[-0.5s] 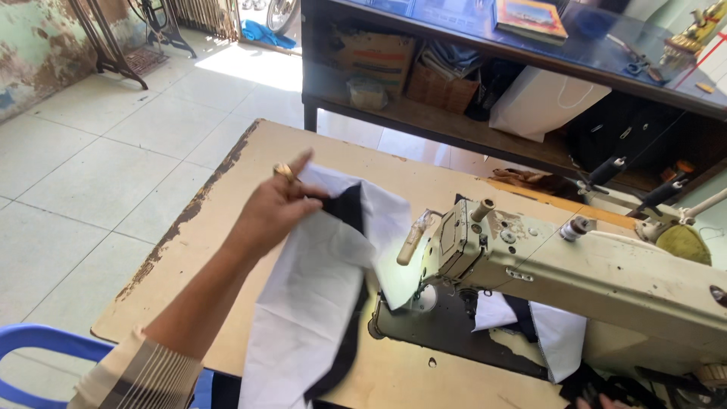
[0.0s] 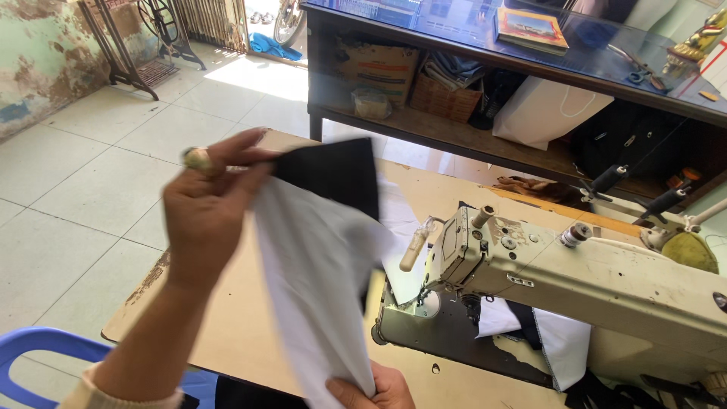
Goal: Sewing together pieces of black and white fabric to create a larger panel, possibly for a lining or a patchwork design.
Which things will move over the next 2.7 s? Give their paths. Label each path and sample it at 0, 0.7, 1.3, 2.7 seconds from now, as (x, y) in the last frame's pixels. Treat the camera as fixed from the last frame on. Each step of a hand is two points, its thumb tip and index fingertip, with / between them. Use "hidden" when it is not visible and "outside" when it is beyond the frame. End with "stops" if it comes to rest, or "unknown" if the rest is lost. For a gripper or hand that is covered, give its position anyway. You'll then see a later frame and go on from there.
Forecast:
black and white fabric panel: (319, 261) (279, 317) (320, 333) (299, 357)
left hand: (267, 174)/(257, 137) (255, 303)/(243, 278) (277, 272)/(281, 256) (249, 293)/(251, 272)
right hand: (331, 388)/(347, 402) (301, 307)/(311, 276) (385, 353)/(393, 338) (377, 389)/(377, 387)

